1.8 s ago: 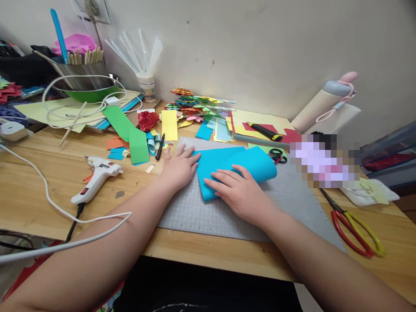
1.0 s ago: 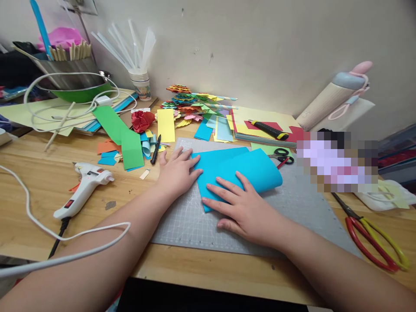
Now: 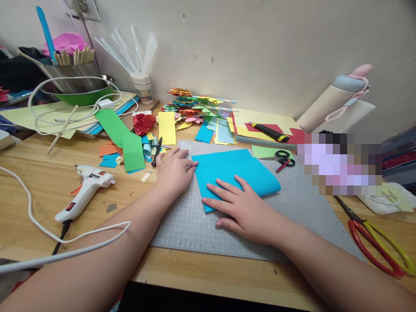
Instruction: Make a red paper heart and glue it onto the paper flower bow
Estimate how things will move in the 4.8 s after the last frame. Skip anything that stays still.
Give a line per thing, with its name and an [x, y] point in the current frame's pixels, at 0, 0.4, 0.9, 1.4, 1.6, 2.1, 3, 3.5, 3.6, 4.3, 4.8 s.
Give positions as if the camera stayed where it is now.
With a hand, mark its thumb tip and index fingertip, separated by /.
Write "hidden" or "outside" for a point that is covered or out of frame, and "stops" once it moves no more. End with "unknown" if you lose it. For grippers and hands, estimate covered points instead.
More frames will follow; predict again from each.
left hand: [195, 165]/[198, 165] [195, 165]/[196, 165] [195, 165]/[196, 165] [200, 168]/[196, 165] [199, 168]/[196, 165] [200, 169]/[196, 165] [199, 170]/[197, 166] [196, 163]/[196, 165] [196, 162]/[196, 165] [203, 173]/[201, 169] [210, 181]/[201, 180]

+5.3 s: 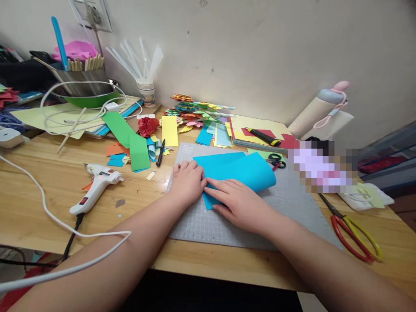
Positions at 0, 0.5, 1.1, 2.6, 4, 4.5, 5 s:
left hand: [205, 178]/[202, 180] [192, 165]/[196, 165] [193, 166]/[196, 166] [193, 166]/[196, 166] [197, 167]/[196, 167] [196, 168]/[195, 166] [193, 165]/[195, 166]

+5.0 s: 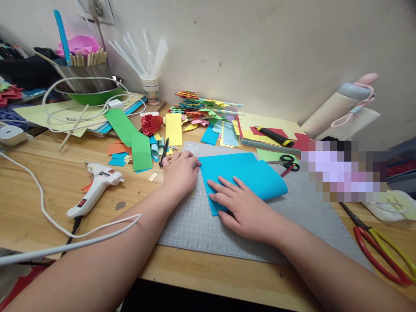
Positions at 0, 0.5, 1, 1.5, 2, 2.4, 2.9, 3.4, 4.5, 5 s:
left hand: [198, 166]/[200, 167] [198, 166]/[200, 167] [198, 166]/[200, 168] [198, 166]/[200, 167] [198, 166]/[200, 167] [203, 167]/[200, 168] [200, 167]/[200, 167] [210, 173]/[203, 166] [212, 179]/[211, 176] [211, 179]/[210, 175]

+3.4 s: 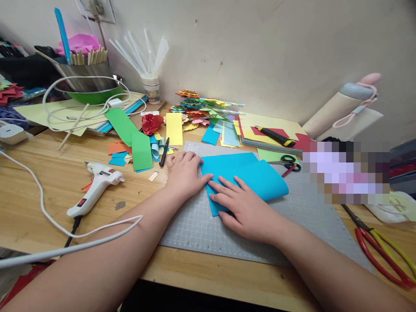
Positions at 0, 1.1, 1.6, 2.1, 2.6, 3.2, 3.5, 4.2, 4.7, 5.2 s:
large blue paper sheet: [240, 178] [244, 180] [244, 180] [243, 177] [243, 178] [238, 181] [238, 179] [234, 174] [237, 176] [231, 190]
left hand: [211, 173]/[204, 166] [212, 179]/[211, 176] [212, 179]/[211, 175] [212, 178]/[211, 175] [212, 179]/[211, 175] [213, 178]/[211, 175] [213, 178]/[211, 176] [240, 219]/[249, 204] [229, 217]/[240, 200] [231, 225]/[232, 188]
right hand: [222, 213]/[210, 202] [216, 229]/[210, 208] [223, 227]/[214, 210] [229, 223]/[218, 210] [235, 219]/[221, 212] [278, 202]/[264, 197] [296, 193]/[285, 194] [261, 190]/[249, 181] [264, 187]/[260, 172] [264, 204]/[251, 197]

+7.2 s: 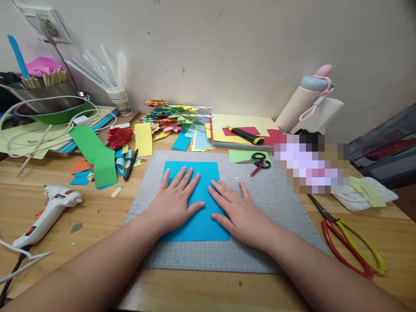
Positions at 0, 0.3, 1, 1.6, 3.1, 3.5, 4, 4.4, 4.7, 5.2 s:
large blue paper sheet: [192, 198] [192, 198] [192, 198] [193, 199] [181, 218] [201, 197] [200, 197] [195, 181] [200, 190] [201, 190]
right hand: [211, 214]/[206, 190] [212, 214]/[207, 190] [213, 213]/[207, 190] [238, 183]/[226, 175] [224, 197]/[217, 181] [220, 198]/[218, 176] [218, 204]/[210, 185] [224, 194]/[217, 179] [210, 228]/[194, 212] [192, 246]/[183, 229]

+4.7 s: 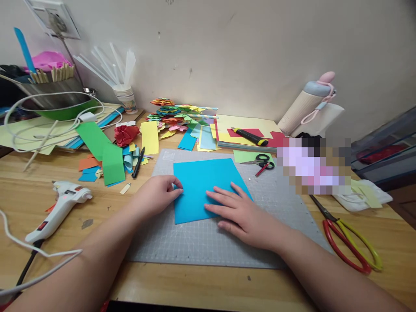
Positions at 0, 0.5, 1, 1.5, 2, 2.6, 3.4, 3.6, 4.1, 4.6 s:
left hand: [184, 190]/[181, 191] [193, 204]/[193, 196] [193, 204]/[193, 196] [192, 203]/[193, 196] [194, 204]/[193, 195] [192, 204]/[193, 195] [192, 205]/[193, 195] [192, 205]/[193, 195] [209, 220]/[220, 218] [196, 227]/[204, 223]
right hand: [220, 224]/[204, 210] [203, 242]/[193, 226] [189, 244]/[184, 229] [184, 242]/[180, 231] [187, 239]/[184, 231] [222, 227]/[215, 224] [271, 217]/[259, 211] [262, 215]/[252, 210] [242, 220]/[231, 218] [242, 220]/[231, 221]

